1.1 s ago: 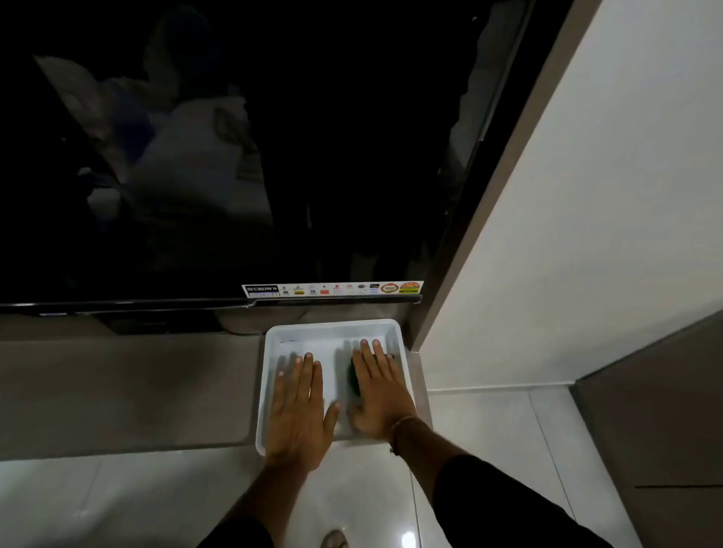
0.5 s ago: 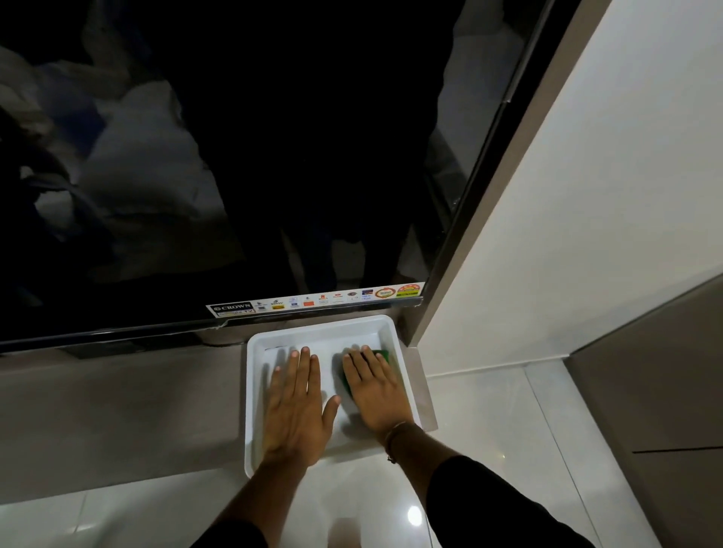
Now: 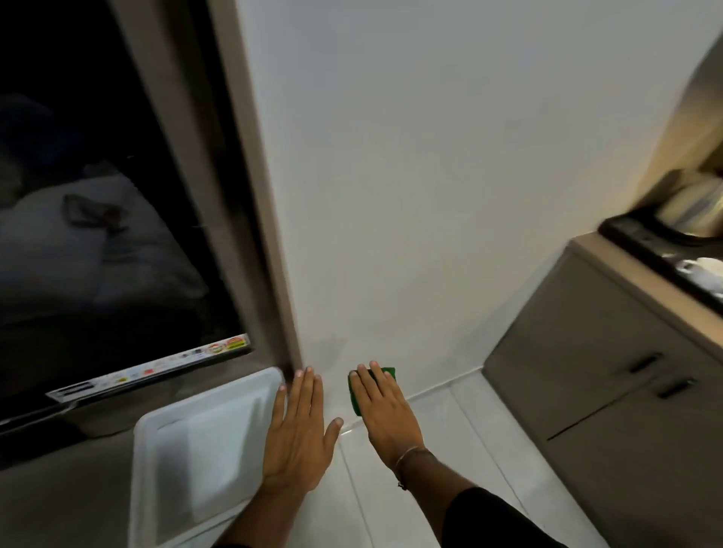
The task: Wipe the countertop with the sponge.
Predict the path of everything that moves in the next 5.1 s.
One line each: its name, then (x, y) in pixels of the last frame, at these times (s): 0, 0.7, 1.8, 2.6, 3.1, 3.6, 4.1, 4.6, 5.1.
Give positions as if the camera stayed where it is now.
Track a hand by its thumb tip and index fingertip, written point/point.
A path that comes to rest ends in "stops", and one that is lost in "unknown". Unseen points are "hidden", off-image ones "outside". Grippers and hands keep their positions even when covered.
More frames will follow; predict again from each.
green sponge: (368, 389) outside outside outside outside outside outside outside outside
left hand: (351, 411)/(324, 379) outside outside outside outside outside outside outside outside
right hand: (387, 402)/(371, 366) outside outside outside outside outside outside outside outside

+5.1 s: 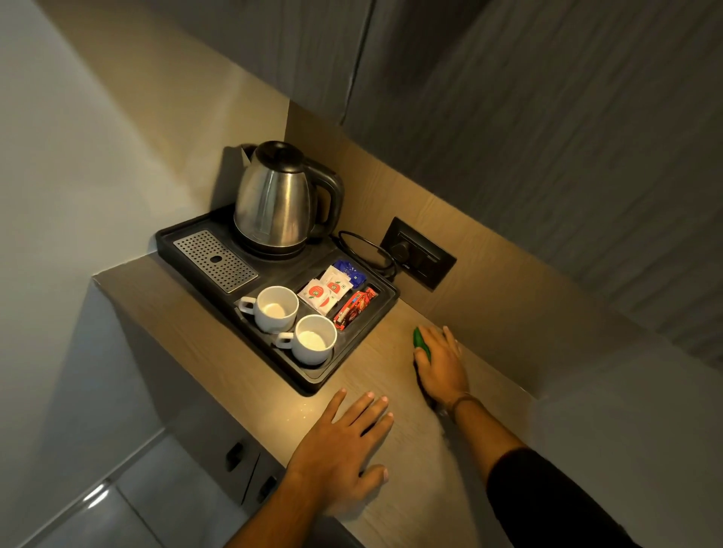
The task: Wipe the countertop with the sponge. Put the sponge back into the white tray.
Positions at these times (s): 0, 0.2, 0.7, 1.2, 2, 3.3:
green sponge: (428, 345) (409, 385) (435, 441) (416, 510) outside hidden
left hand: (390, 464)/(392, 411) (391, 465)/(392, 410) (390, 466)/(392, 410) (387, 468)/(390, 413) outside unknown
right hand: (420, 348)/(422, 325) (403, 395)/(397, 365) (427, 464)/(429, 423) (390, 519)/(411, 469) outside unknown

